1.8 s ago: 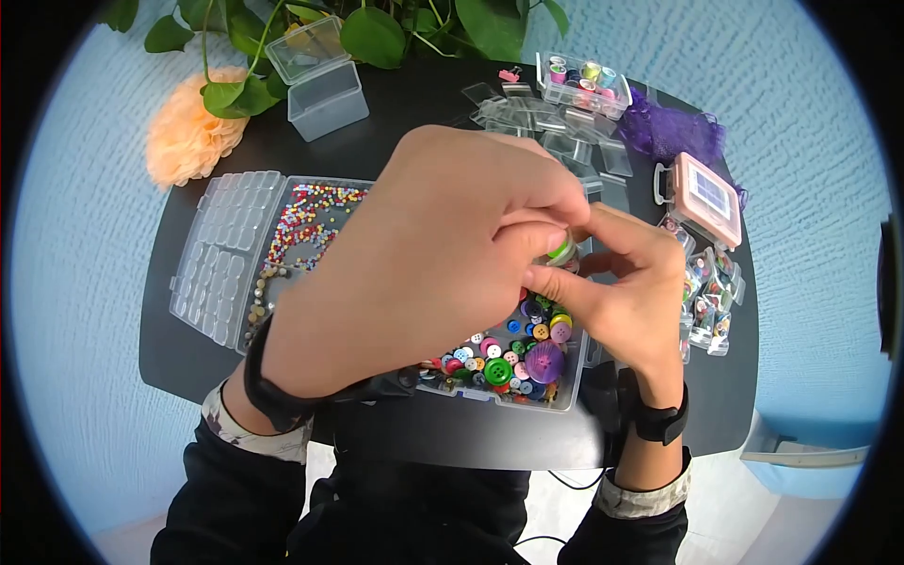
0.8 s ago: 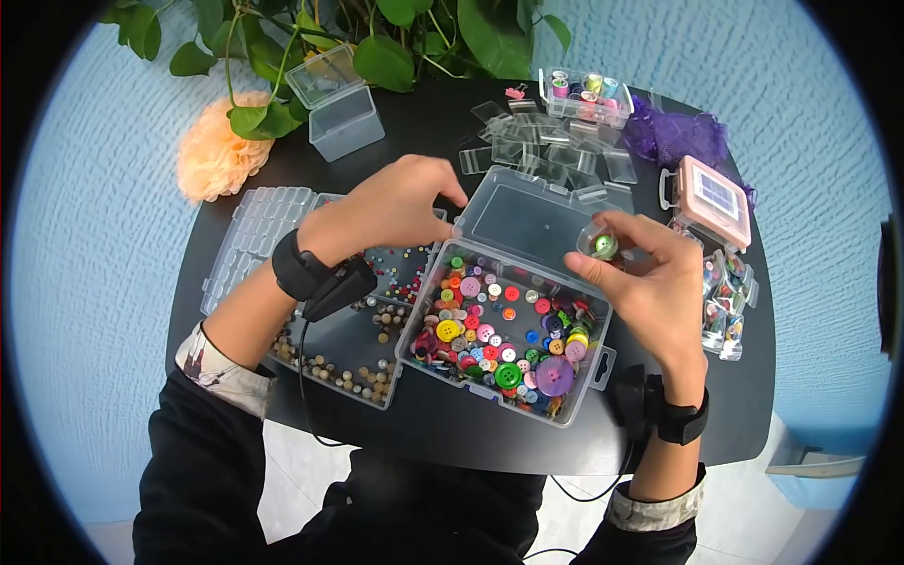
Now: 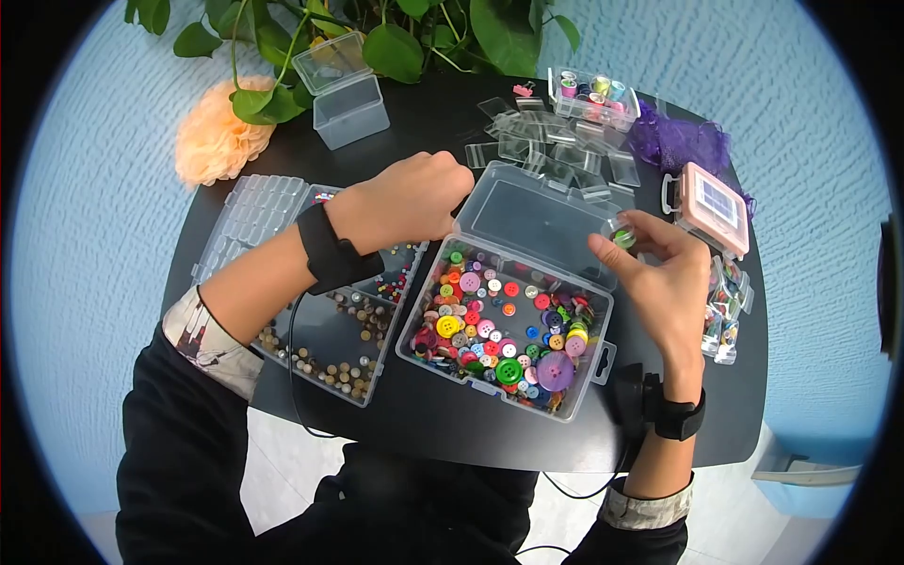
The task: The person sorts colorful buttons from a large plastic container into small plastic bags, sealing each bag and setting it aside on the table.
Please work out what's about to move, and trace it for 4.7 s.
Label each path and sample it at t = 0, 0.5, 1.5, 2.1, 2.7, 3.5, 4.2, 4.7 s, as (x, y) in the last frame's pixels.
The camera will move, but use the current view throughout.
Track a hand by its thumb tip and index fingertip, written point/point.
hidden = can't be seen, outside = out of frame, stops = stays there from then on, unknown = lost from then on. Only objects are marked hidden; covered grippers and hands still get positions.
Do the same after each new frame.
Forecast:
small clear zip bag: (620, 234) (616, 228) (557, 265) (553, 271) (567, 257) (549, 281) (593, 205) (538, 150)
light green button: (623, 237) (618, 230) (565, 265) (558, 267) (573, 256) (554, 274) (598, 197) hidden
pinch of red and blue buttons: hidden hidden hidden hidden (484, 332) (545, 238) hidden hidden
left hand: (447, 216)/(440, 205) (453, 212)/(454, 204) (484, 293)/(496, 267) (533, 255)/(547, 237) (465, 336)/(476, 325) (536, 259)/(543, 240) (562, 253)/(574, 192) (506, 171)/(518, 150)
right hand: (600, 241)/(626, 222) (588, 247)/(610, 209) (530, 293)/(540, 240) (528, 295)/(539, 240) (537, 285)/(555, 234) (527, 309)/(534, 257) (551, 234)/(579, 177) (508, 186)/(510, 125)

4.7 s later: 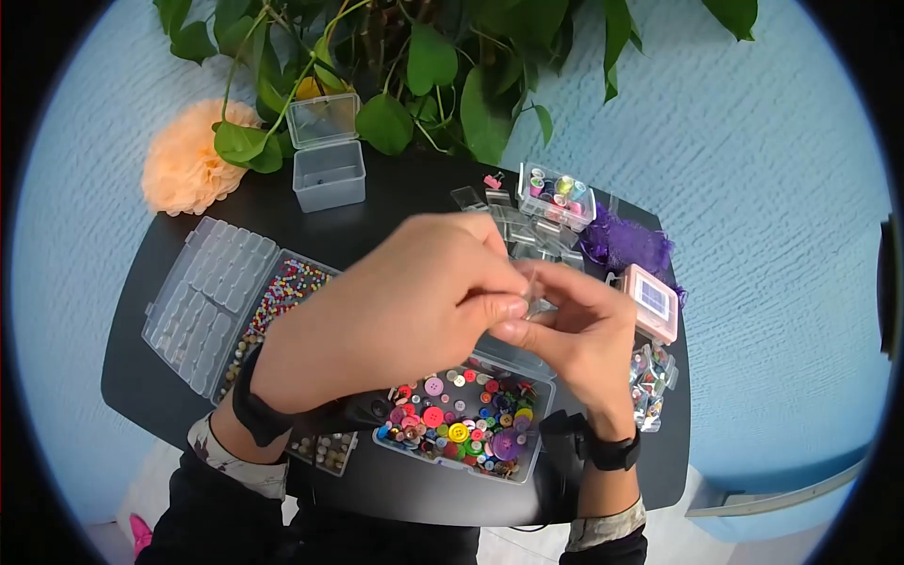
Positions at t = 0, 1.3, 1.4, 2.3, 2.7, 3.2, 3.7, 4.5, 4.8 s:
small clear zip bag: (533, 294) (522, 300) (521, 303) (542, 280) (538, 289) (534, 298) (551, 276) (528, 292) (558, 281)
left hand: (508, 312)/(518, 292) (503, 299)/(509, 283) (505, 298)/(510, 283) (537, 283)/(533, 252) (511, 289)/(507, 272) (505, 297)/(507, 288) (544, 287)/(538, 258) (503, 291)/(507, 276) (531, 287)/(532, 268)
right hand: (502, 317)/(511, 263) (531, 295)/(533, 267) (529, 295)/(528, 272) (555, 296)/(557, 262) (544, 299)/(546, 271) (531, 308)/(534, 283) (564, 286)/(567, 270) (548, 300)/(548, 270) (564, 292)/(567, 265)

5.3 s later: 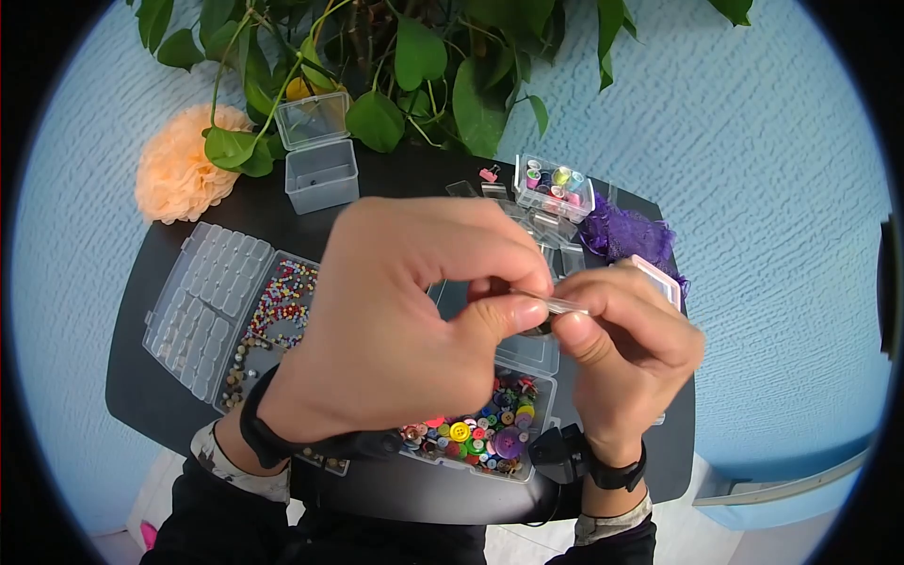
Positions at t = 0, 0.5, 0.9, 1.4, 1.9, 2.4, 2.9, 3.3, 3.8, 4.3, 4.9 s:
small clear zip bag: (551, 312) (570, 267) (571, 267) (567, 281) (554, 289) (535, 299) (530, 307) (550, 303) (548, 325) (658, 402) hidden
left hand: (524, 312)/(525, 301) (547, 278)/(552, 244) (530, 267)/(551, 237) (517, 282)/(539, 275) (504, 284)/(518, 282) (510, 292)/(523, 265) (500, 297)/(527, 277) (513, 295)/(522, 278) (512, 301)/(525, 288) (470, 319)/(475, 300) (439, 310)/(442, 292)
right hand: (548, 313)/(559, 297) (564, 294)/(576, 246) (557, 287)/(560, 245) (543, 301)/(552, 264) (538, 308)/(543, 271) (528, 313)/(539, 277) (527, 315)/(543, 291) (551, 307)/(567, 293) (562, 313)/(569, 309) (674, 377)/(667, 375) (594, 293)/(594, 289)

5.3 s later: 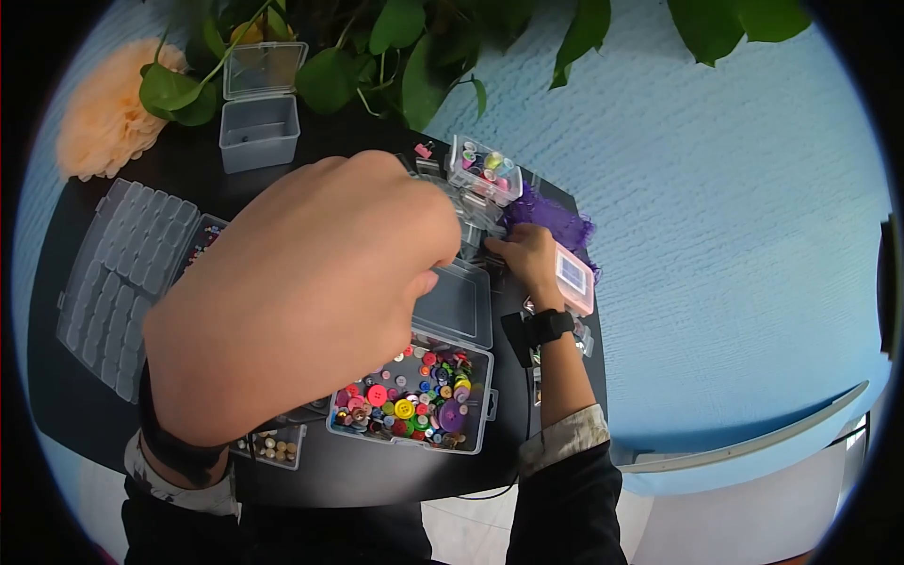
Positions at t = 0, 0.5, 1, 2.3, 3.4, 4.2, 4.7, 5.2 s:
small clear zip bag: hidden (535, 225) (514, 291) (495, 238) (500, 251) (520, 310) (516, 313) (488, 340)
left hand: (407, 266)/(409, 252) (407, 261)/(408, 247) (493, 291)/(497, 283) (476, 224)/(493, 200) (494, 256)/(492, 241) (421, 392)/(444, 369) (422, 408)/(440, 387) (440, 382)/(434, 369)
right hand: (487, 243)/(510, 238) (530, 228)/(531, 219) (507, 303)/(508, 289) (500, 252)/(506, 236) (468, 290)/(523, 208) (497, 334)/(518, 286) (494, 331)/(513, 289) (473, 366)/(493, 318)

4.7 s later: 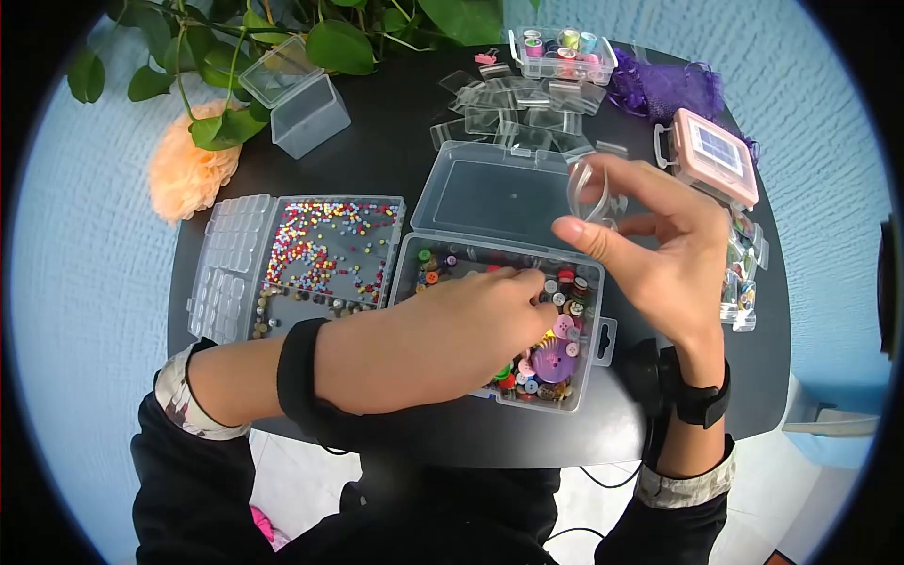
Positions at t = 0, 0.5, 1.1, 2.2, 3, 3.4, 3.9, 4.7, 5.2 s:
small clear zip bag: (593, 195) (550, 241) (524, 275) (512, 281) (527, 285) (524, 290) (558, 229) (541, 257) (546, 235)
pinch of green, pink and orange buttons: hidden (492, 286) (503, 227) (512, 288) (537, 295) (537, 299) (565, 247) (540, 265) (561, 258)
left hand: (506, 349)/(532, 320) (482, 310)/(480, 293) (505, 245)/(512, 223) (479, 297)/(473, 233) (522, 298)/(510, 253) (511, 293)/(506, 252) (421, 340)/(454, 313) (511, 256)/(502, 239) (469, 239)/(467, 222)
right hand: (560, 227)/(582, 160) (535, 284)/(548, 207) (503, 313)/(509, 245) (494, 319)/(505, 245) (504, 323)/(509, 257) (504, 326)/(511, 262) (531, 266)/(558, 201) (516, 291)/(533, 222) (519, 276)/(553, 209)

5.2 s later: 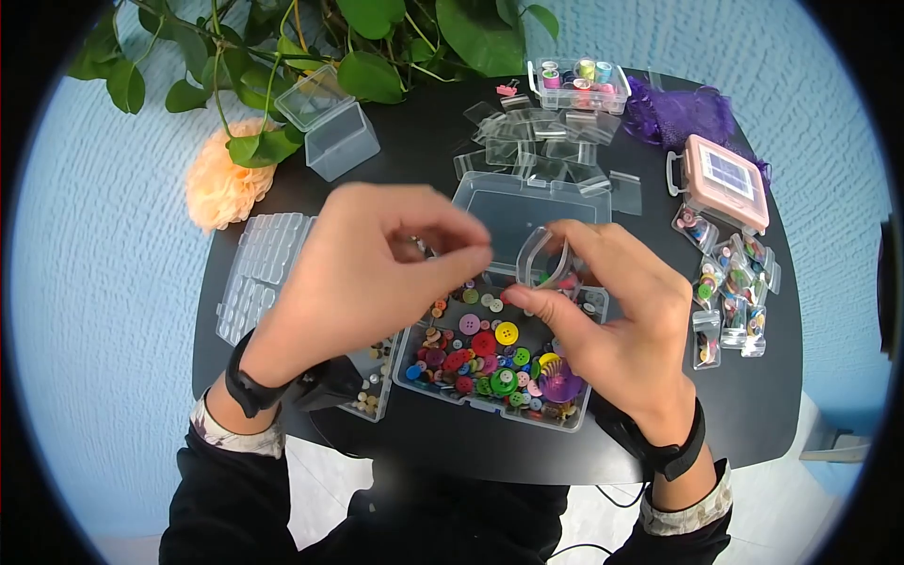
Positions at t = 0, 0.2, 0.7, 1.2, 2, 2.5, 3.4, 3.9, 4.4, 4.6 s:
small clear zip bag: (547, 261) (543, 267) (552, 260) (529, 281) (541, 305) (532, 300) (530, 301) (533, 288) (535, 286) (530, 292)
pinch of green, pink and orange buttons: (559, 282) (557, 285) (555, 277) (539, 297) hidden hidden hidden hidden hidden hidden
left hand: (478, 264)/(477, 248) (473, 288)/(478, 269) (449, 329)/(470, 303) (460, 291)/(459, 274) (521, 306)/(501, 283) (451, 308)/(507, 296) (472, 314)/(525, 300) (489, 316)/(527, 282) (503, 318)/(527, 281) (502, 328)/(524, 294)
right hand: (522, 298)/(552, 238) (519, 299)/(551, 242) (525, 290)/(555, 237) (516, 314)/(538, 255) (512, 326)/(527, 277) (508, 328)/(525, 267) (506, 321)/(526, 264) (508, 313)/(526, 252) (511, 318)/(509, 240) (505, 321)/(496, 243)

